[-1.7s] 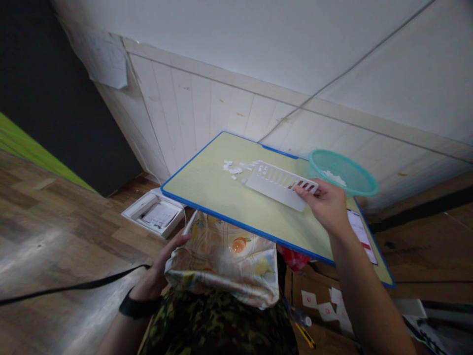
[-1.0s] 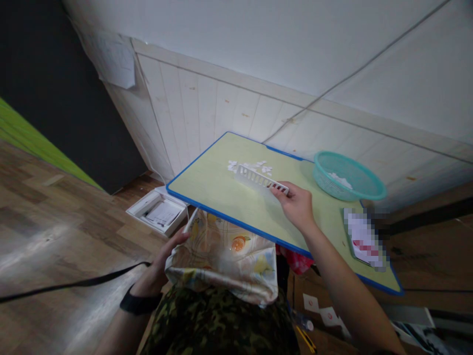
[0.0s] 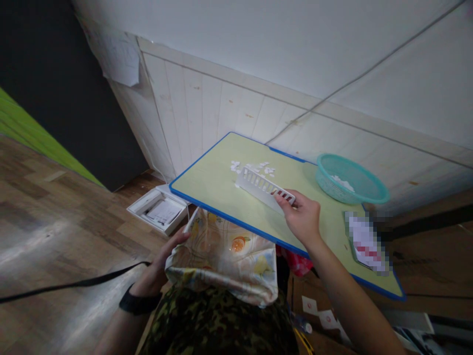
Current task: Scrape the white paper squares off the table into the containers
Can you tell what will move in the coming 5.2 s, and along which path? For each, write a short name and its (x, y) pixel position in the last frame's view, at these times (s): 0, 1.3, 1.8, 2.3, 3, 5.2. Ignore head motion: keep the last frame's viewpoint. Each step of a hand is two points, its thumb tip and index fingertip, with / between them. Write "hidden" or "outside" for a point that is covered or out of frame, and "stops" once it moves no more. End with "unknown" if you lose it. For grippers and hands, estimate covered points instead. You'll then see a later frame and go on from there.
white slotted plastic scraper: (263, 188) (253, 188) (259, 208) (275, 223) (261, 214) (283, 186)
left hand: (193, 237)/(192, 237) (192, 232)/(198, 226) (190, 233)/(194, 232) (191, 233)/(190, 234) (190, 231)/(194, 229) (192, 234)/(194, 235)
right hand: (278, 197)/(276, 193) (267, 197)/(262, 192) (277, 214)/(273, 211) (295, 231)/(288, 228) (278, 221)/(270, 218) (299, 193)/(295, 190)

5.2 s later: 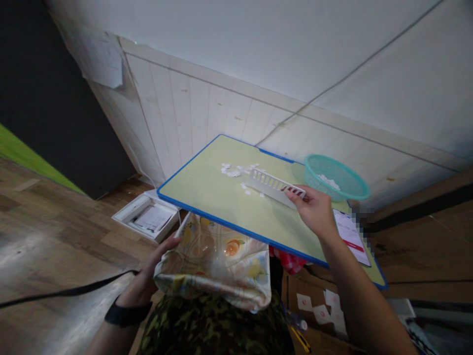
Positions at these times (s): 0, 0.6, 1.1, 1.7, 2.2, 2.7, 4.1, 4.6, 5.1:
white slotted plastic scraper: (273, 186) (265, 182) (264, 181) (264, 183) (258, 186) (257, 185) (263, 195) (266, 202) (277, 205)
right hand: (288, 193)/(285, 190) (281, 187)/(278, 184) (278, 186)/(276, 183) (277, 188)/(274, 186) (273, 189)/(270, 187) (269, 188)/(268, 185) (276, 201)/(274, 199) (281, 207)/(279, 203) (292, 210)/(290, 206)

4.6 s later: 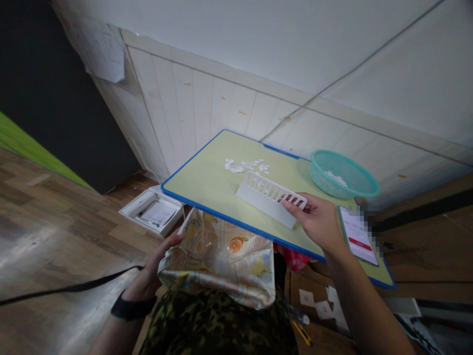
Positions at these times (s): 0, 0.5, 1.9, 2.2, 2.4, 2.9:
white slotted plastic scraper: (270, 198) (282, 202) (277, 216) (269, 195) (275, 202) (275, 215)
right hand: (285, 204)/(283, 200) (297, 207)/(295, 203) (296, 222)/(294, 218) (285, 202)/(282, 198) (290, 208)/(287, 203) (292, 221)/(286, 217)

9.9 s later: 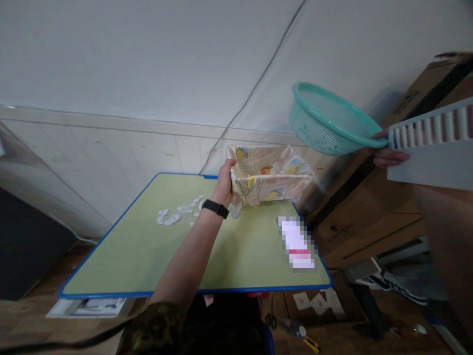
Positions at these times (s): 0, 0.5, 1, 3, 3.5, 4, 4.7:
white slotted plastic scraper: hidden (343, 178) (288, 204) (114, 286) (138, 334) stops
patterned fabric-lined basket: (268, 178) (265, 185) (263, 191) stops
teal plastic colander: hidden (281, 163) (268, 170) hidden hidden outside outside

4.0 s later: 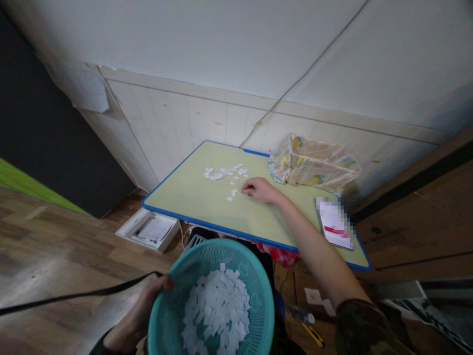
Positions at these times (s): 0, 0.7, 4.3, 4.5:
white slotted plastic scraper: (195, 242) (195, 242) (266, 192) (263, 196)
teal plastic colander: (213, 304) (223, 297) (195, 288) (198, 281)
left hand: (179, 287)/(173, 289) (189, 275)/(186, 278) (165, 275)/(172, 264) (171, 271)/(178, 260)
right hand: (246, 193)/(243, 193) (240, 189)/(242, 189) (277, 206)/(279, 203) (274, 208)/(275, 206)

